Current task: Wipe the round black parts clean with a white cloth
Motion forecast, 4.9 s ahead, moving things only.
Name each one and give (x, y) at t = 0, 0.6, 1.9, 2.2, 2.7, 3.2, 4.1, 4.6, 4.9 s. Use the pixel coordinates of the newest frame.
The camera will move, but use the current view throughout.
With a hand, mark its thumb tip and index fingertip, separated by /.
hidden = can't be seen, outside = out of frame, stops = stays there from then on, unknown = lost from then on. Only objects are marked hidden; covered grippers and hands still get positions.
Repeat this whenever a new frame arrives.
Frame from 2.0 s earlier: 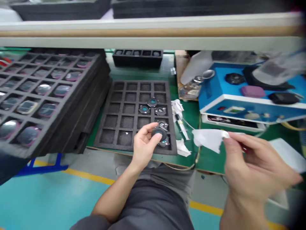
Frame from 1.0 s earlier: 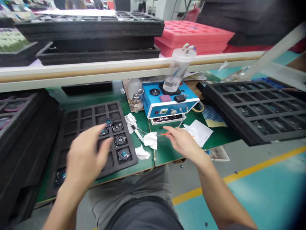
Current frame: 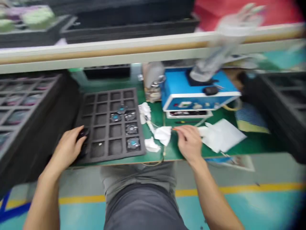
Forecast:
round black watch case: (121, 109) (121, 109) (121, 109) (125, 110) (125, 102) (127, 127) (128, 127) stops
small purple case: (193, 111) (194, 130) (177, 83) (183, 78) stops
white wiping cloth: (163, 135) (163, 135) (163, 135) (163, 135) (163, 135) (178, 126) (213, 128) (222, 129) (214, 123)
thin orange stick: (174, 130) (184, 141) stops
left hand: (86, 134)/(87, 127) (90, 136)/(88, 121) (114, 136)/(114, 128) (125, 108)/(124, 109) (128, 105)/(124, 103) (130, 125)/(127, 125) stops
right hand: (180, 134)/(174, 132) (193, 135)/(187, 127) (178, 86)/(178, 80) (189, 122)/(186, 118) (178, 138)/(174, 133) (190, 125)/(189, 125) (218, 134)/(214, 136) (234, 128)/(231, 128) (245, 127)/(244, 123)

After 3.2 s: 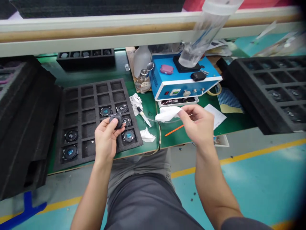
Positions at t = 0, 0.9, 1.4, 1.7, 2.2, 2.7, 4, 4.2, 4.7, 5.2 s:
white wiping cloth: (168, 114) (197, 112) (202, 114) (194, 111) stops
white wiping cloth: hidden (188, 126) (188, 126) (188, 126) (188, 126) (204, 118) (192, 128) (190, 129) (187, 127) (184, 129)
right hand: (179, 111)/(179, 112) (203, 117)/(199, 120) (214, 110)/(211, 111) (223, 108)/(221, 105) (198, 119)/(200, 118) (225, 109)/(216, 114) (199, 119)/(195, 120) (191, 119)/(191, 122) (193, 123)/(191, 125) (183, 120)/(185, 121)

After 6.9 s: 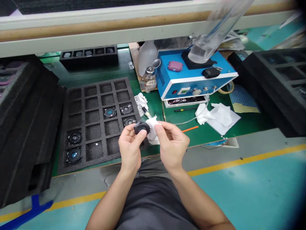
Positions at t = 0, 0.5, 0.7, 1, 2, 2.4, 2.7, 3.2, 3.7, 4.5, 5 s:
round black watch case: (142, 129) (143, 130) (142, 133) (141, 133) (138, 133) (139, 132) (140, 131) (139, 134) stops
white wiping cloth: (153, 130) (150, 126) (147, 125) (146, 123) (151, 134) (159, 125) (152, 128) (146, 126) (148, 128) (154, 130) (152, 128)
left hand: (148, 130)/(138, 126) (148, 131)/(139, 129) (148, 133)/(141, 134) (148, 135)/(142, 134) (143, 133)/(137, 129) (144, 131)/(139, 128) (146, 131)/(139, 129) (147, 134)/(141, 129) (149, 139)/(148, 132) (145, 136)/(138, 130) (145, 136)/(142, 129)
right hand: (156, 126)/(155, 124) (152, 131)/(151, 127) (151, 133)/(148, 129) (148, 134)/(146, 129) (160, 123)/(153, 127) (164, 124)/(164, 124) (153, 131)/(151, 130) (147, 135)/(144, 135) (149, 137)/(149, 138) (158, 133)/(158, 129) (154, 131)/(154, 128)

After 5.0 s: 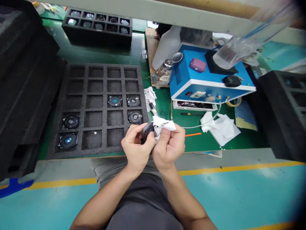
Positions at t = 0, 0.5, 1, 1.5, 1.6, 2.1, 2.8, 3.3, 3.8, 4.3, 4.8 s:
round black watch case: (148, 132) (147, 134) (152, 135) (118, 129) (112, 131) (125, 134) (140, 135) (140, 134) (138, 135) (138, 135) (138, 138)
white wiping cloth: (163, 125) (160, 127) (171, 123) (151, 126) (143, 127) (143, 128) (151, 126) (153, 122) (155, 126) (154, 128) (153, 128)
left hand: (152, 133)/(150, 125) (153, 134)/(155, 126) (159, 141)/(153, 134) (124, 132)/(112, 125) (118, 132)/(108, 126) (130, 134)/(119, 129) (145, 137)/(143, 130) (144, 137)/(143, 127) (144, 136)/(140, 130) (144, 137)/(143, 129) (144, 138)/(145, 130)
right hand: (164, 130)/(165, 126) (162, 131)/(160, 129) (185, 120)/(182, 120) (165, 116)/(159, 117) (155, 121)/(151, 122) (145, 130)/(147, 134) (149, 135)/(147, 140) (165, 121)/(160, 122) (156, 131)/(153, 132) (152, 134)/(149, 135) (151, 134)/(149, 135)

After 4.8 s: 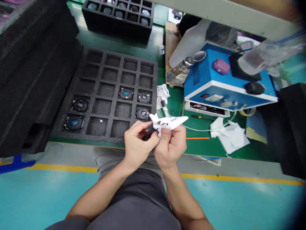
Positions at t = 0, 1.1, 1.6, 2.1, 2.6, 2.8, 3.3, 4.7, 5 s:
round black watch case: (149, 132) (122, 118) (128, 121) (142, 128) (143, 129) (142, 128) (140, 127) (143, 128) (143, 125)
white wiping cloth: (167, 123) (149, 126) (145, 132) (155, 118) (152, 119) (152, 119) (148, 118) (151, 120) (153, 119)
left hand: (156, 132)/(158, 124) (129, 118)/(120, 113) (134, 122)/(125, 115) (153, 131)/(151, 124) (150, 131)/(152, 123) (149, 130)/(150, 123) (147, 129)/(144, 122) (149, 130)/(151, 123) (148, 127)/(147, 119)
right hand: (164, 129)/(162, 130) (160, 114)/(159, 121) (154, 129)/(156, 132) (153, 130)/(151, 129) (154, 124)/(149, 125) (153, 124)/(148, 125) (149, 123)/(144, 124) (154, 127)/(146, 125) (158, 126)/(152, 124)

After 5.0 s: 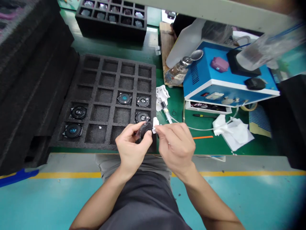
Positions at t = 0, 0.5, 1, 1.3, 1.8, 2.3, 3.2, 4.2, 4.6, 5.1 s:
round black watch case: (146, 130) (143, 133) (143, 134) (143, 127) (147, 131) (147, 133) (139, 124) (150, 130) (150, 133) (150, 136)
white wiping cloth: (155, 124) (150, 123) (152, 124) (164, 132) (159, 126) (158, 122) (153, 138) (162, 138) stops
left hand: (151, 131)/(149, 123) (151, 134)/(150, 124) (150, 133)/(146, 126) (147, 129)/(138, 125) (152, 134)/(145, 130) (153, 134)/(150, 132) (149, 128)/(136, 120) (156, 133)/(152, 130) (154, 134)/(155, 130) (153, 134)/(157, 132)
right hand: (161, 130)/(154, 129) (153, 130)/(146, 131) (154, 130)/(149, 130) (168, 126)/(164, 128) (164, 131)/(160, 131) (160, 130)/(155, 131) (157, 136)/(148, 135) (163, 135)/(155, 134) (157, 132)/(159, 133) (162, 135)/(157, 134)

